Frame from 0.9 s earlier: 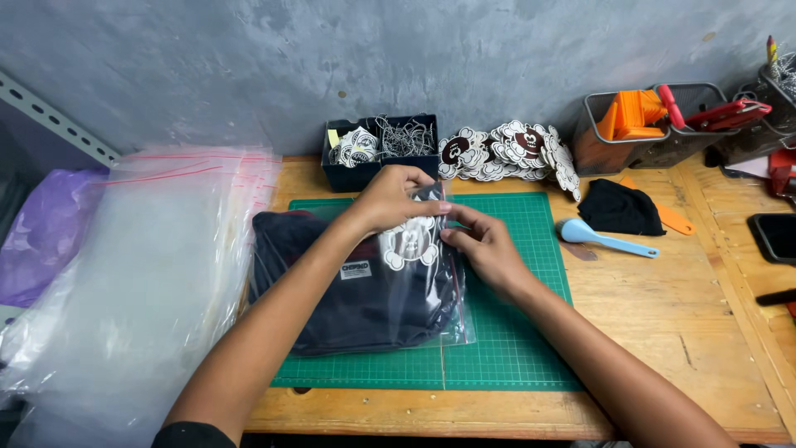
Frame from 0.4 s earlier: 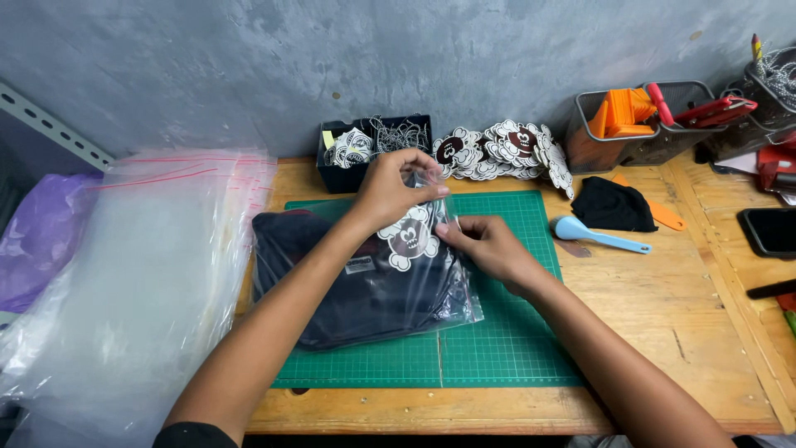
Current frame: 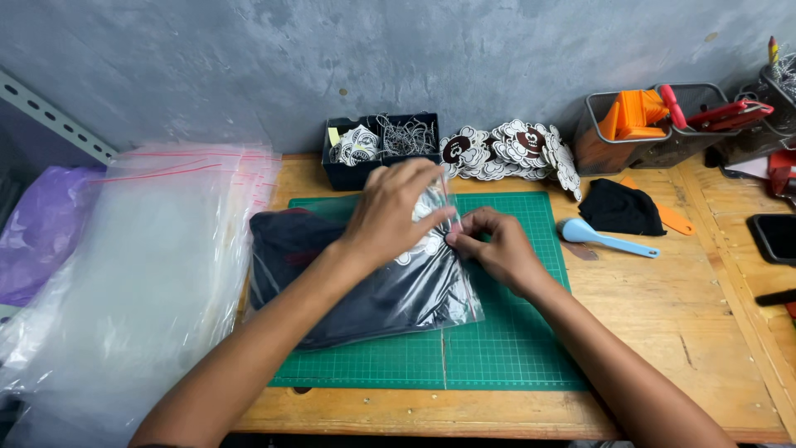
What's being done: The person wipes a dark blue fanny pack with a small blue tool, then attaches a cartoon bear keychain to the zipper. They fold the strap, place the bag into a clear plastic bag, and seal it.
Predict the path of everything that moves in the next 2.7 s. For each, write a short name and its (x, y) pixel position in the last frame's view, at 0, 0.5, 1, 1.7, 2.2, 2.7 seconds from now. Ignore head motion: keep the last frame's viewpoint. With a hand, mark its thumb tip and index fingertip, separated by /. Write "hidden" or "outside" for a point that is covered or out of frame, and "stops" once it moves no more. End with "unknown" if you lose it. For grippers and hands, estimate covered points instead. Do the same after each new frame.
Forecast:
left hand: (453, 210)/(446, 169) (468, 302)/(445, 228) (461, 331)/(434, 254) (463, 310)/(434, 233) (466, 287)/(440, 227) (475, 293)/(450, 215)
right hand: (449, 242)/(454, 244) (441, 249)/(437, 251) (442, 257)/(445, 257) (449, 257)/(448, 252) (455, 258)/(454, 252) (451, 263)/(459, 254)

